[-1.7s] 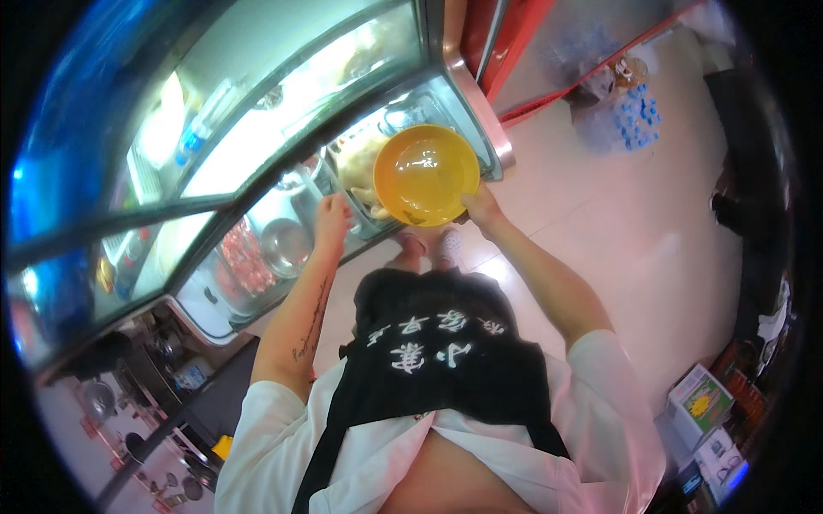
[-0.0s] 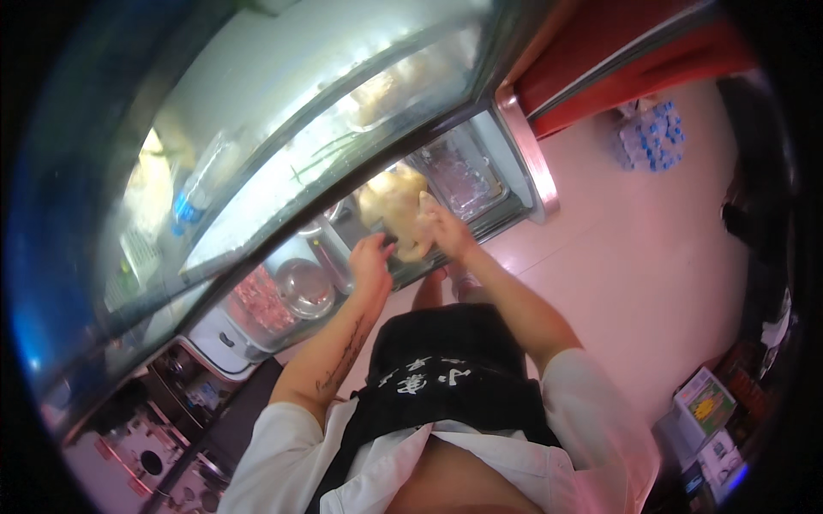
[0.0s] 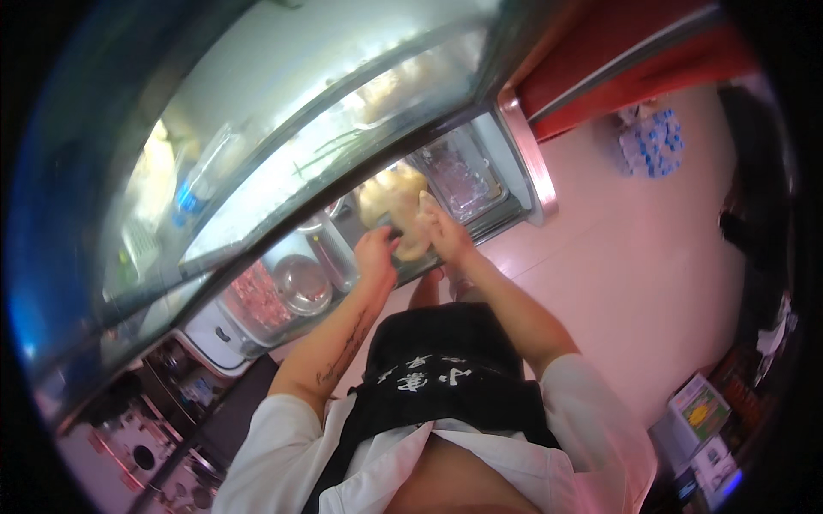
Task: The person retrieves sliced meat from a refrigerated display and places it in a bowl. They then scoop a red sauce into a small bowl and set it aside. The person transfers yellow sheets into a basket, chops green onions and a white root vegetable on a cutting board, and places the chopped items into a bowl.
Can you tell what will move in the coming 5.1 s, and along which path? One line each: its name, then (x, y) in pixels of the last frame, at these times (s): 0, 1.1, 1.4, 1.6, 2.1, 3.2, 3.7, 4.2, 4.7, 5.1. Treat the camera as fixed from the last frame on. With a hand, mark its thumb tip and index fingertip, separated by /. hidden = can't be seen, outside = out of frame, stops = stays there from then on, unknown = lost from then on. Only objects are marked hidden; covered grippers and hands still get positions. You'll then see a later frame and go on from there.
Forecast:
stainless steel mixing bowl: (302, 284) (302, 284) (302, 284) (302, 284) (302, 284) (302, 284) (266, 327) (250, 342) stops
portion of sliced raw meat: (260, 297) (260, 297) (260, 297) (260, 297) (260, 297) (260, 297) (260, 297) (263, 261) (244, 287) (261, 313)
sliding glass display lid: (328, 257) (400, 198) (194, 359) stops
sliding glass display lid: (260, 308) (260, 308) (260, 308) (260, 308) (276, 314) (244, 314) (196, 357) stops
left hand: (385, 229)/(387, 229) (451, 440)/(452, 440) (429, 408)/(434, 410) (362, 414)/(366, 411) (406, 431)/(407, 435) (325, 293)/(327, 291) (293, 331)/(297, 330) (281, 352)/(285, 349) (282, 342)/(285, 339) (281, 344)/(283, 340)
right hand: (426, 220)/(429, 197) (478, 166)/(485, 160) (423, 231)/(423, 223) (370, 281)/(366, 271) (238, 322)/(229, 319) (302, 305)/(302, 299) (252, 288)/(245, 284) (259, 263)/(253, 254) (245, 290)/(239, 282) (257, 308)/(250, 299)

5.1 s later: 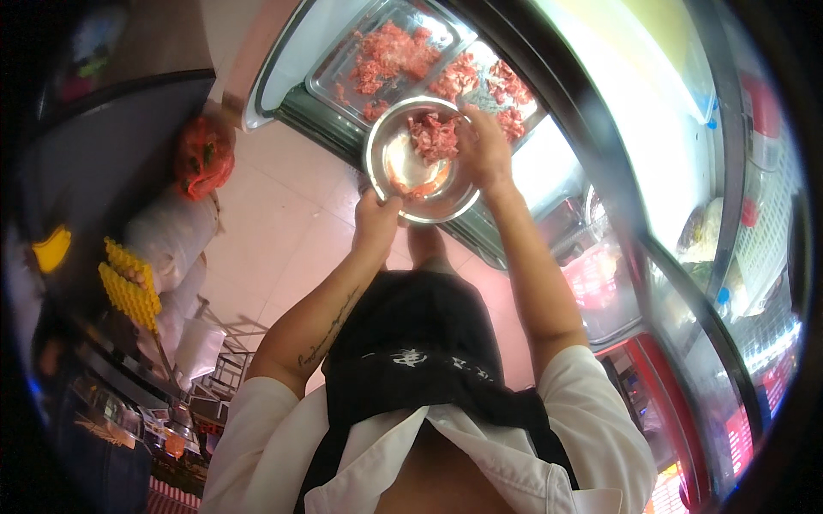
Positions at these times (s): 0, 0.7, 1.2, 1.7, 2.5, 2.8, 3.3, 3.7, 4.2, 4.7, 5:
stainless steel mixing bowl: (423, 161) (385, 161) (391, 163) (374, 166) (370, 159) (385, 159) (389, 183) (305, 198) (224, 142) (162, 109) (171, 110)
portion of sliced raw meat: (435, 136) (392, 136) (400, 141) (380, 145) (381, 137) (396, 138) (394, 147) (328, 128) (247, 96) (213, 77) (247, 74)
sliding glass display lid: (585, 258) (585, 258) (585, 258) (585, 258) (585, 258) (585, 258) (585, 258) (594, 289) (520, 183) (450, 124) (466, 102)
left hand: (399, 199)/(398, 191) (361, 207)/(360, 200) (360, 207)/(360, 199) (339, 211)/(342, 202) (341, 203)/(344, 192) (351, 198)/(356, 189) (334, 213)/(340, 201) (268, 230)/(270, 213) (194, 207)/(195, 190) (137, 157)/(143, 140) (126, 151)/(134, 135)
right hand: (454, 135)/(460, 110) (458, 124)/(457, 102) (442, 125)/(443, 113) (497, 116)/(498, 107) (506, 114)/(511, 104) (425, 130)/(425, 111) (465, 180)/(463, 156) (536, 225)/(544, 222) (446, 120)/(459, 120) (302, 51)/(327, 40) (368, 200)/(365, 176)

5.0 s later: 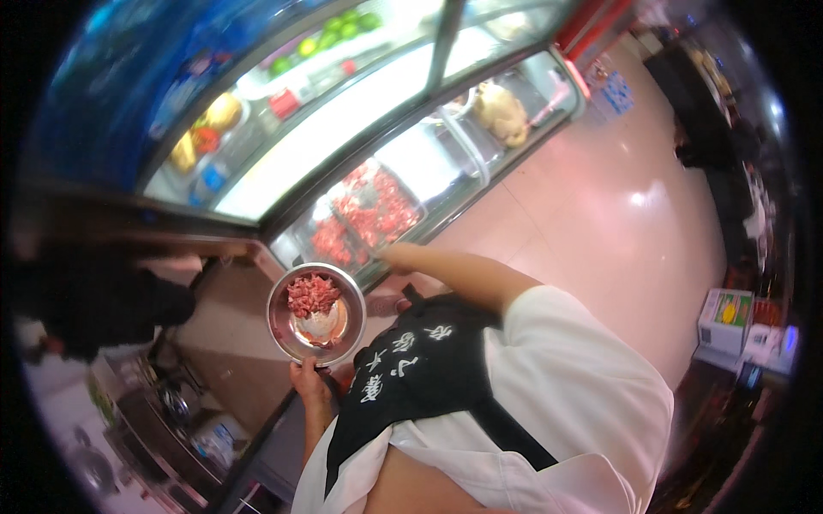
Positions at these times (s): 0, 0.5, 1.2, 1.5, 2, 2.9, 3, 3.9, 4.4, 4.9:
stainless steel mixing bowl: (316, 315) (437, 212) (587, 142) (608, 111) (672, 93) (655, 52) (654, 46) (647, 6) outside outside
portion of sliced raw meat: (312, 296) (442, 195) (590, 134) (613, 106) (676, 91) (656, 51) (656, 45) (649, 6) outside outside
left hand: (312, 356)/(308, 351) (414, 241)/(410, 235) (571, 147)/(570, 146) (597, 113)/(597, 111) (660, 84)/(659, 84) (649, 48)/(647, 48) (649, 42)/(647, 42) (643, 4)/(642, 4) outside outside
right hand: (394, 266)/(383, 263) (562, 255)/(559, 251) (610, 246)/(607, 243) (630, 241)/(627, 240) (662, 205)/(660, 207) (671, 148)/(669, 150) (668, 156)/(667, 158) (669, 40)/(667, 40) (665, 14)/(663, 13) (653, 4)/(652, 5)

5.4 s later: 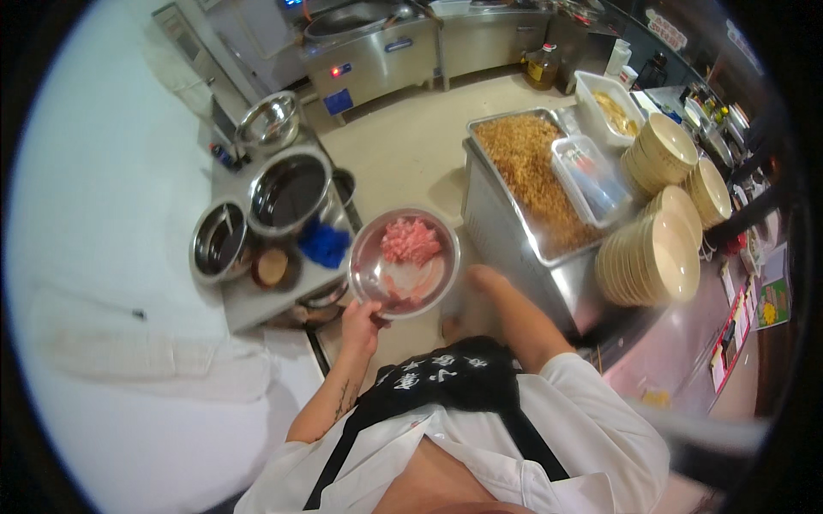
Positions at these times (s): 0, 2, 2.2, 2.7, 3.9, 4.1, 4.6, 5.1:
stainless steel mixing bowl: (404, 262) (476, 32) (512, 29) (565, 33) (598, 51) stops
portion of sliced raw meat: (410, 242) (480, 36) (518, 33) (569, 37) (596, 51) (591, 50) stops
left hand: (375, 304)/(374, 293) (456, 37)/(457, 37) (497, 33)/(498, 34) (551, 40)/(551, 41) (596, 61)/(595, 63) (592, 61)/(592, 64) (601, 62)/(602, 63) (575, 52)/(571, 51)
right hand: (466, 287)/(467, 288) (497, 72)/(495, 74) (516, 84)/(519, 88) (553, 122)/(553, 129) (635, 116)/(635, 119) (653, 119)/(652, 122) (647, 117)/(646, 119) (645, 94)/(643, 94)

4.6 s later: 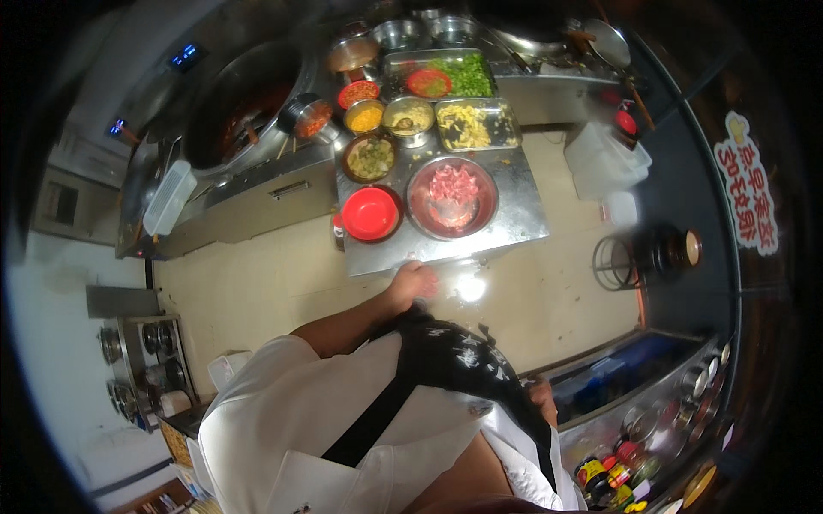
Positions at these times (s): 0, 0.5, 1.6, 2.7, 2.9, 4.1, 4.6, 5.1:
stainless steel mixing bowl: (451, 198) (451, 198) (458, 215) (422, 177) stops
portion of sliced raw meat: (453, 184) (453, 184) (458, 196) hidden hidden hidden hidden (441, 172)
left hand: (429, 270)/(432, 274) (346, 236)/(337, 231) (327, 204)/(334, 210) (277, 334)/(291, 334) (248, 365)/(265, 361) (213, 420)/(220, 417) (209, 439)/(214, 436) (195, 434)/(199, 431)
right hand: (525, 385)/(528, 379) (546, 367)/(546, 356) (508, 197)/(506, 191) (343, 188)/(344, 181) (270, 235)/(262, 235) (155, 319)/(158, 321) (161, 316)/(163, 317) (160, 344)/(162, 345)

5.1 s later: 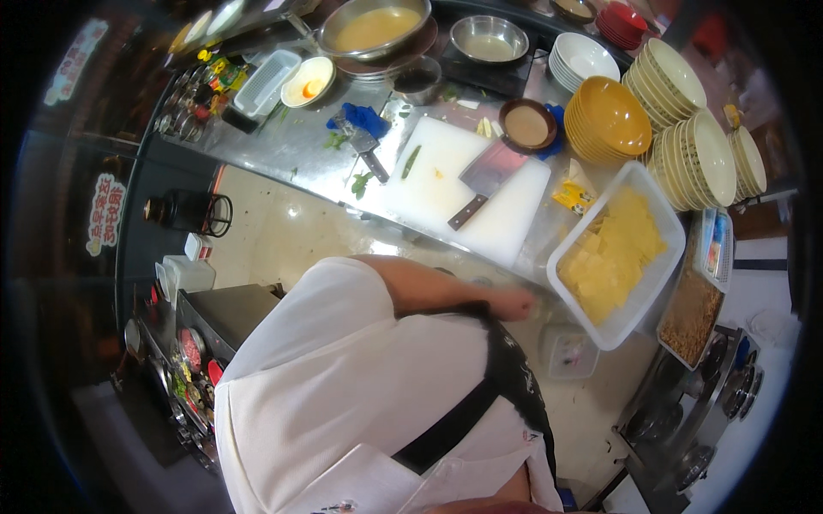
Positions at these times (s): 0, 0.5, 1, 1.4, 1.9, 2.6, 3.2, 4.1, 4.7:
wooden chopsticks: (281, 452) (281, 452) (281, 452) (281, 452) (281, 452) (281, 452) (281, 452) (258, 460) (241, 454)
left hand: (523, 316)/(518, 314) (447, 326)/(446, 323) (450, 339)/(447, 334) (434, 337)/(434, 332) (399, 376)/(402, 368) (375, 433)/(378, 429) (365, 475)/(372, 473) (376, 468)/(391, 472) (389, 464)/(406, 471)
right hand: (516, 419)/(520, 415) (495, 423)/(500, 418) (417, 445)/(419, 443) (340, 414)/(341, 411) (294, 373)/(298, 377) (290, 399)/(291, 398) (289, 420)/(289, 421) (247, 479)/(247, 484) (230, 471)/(230, 475)

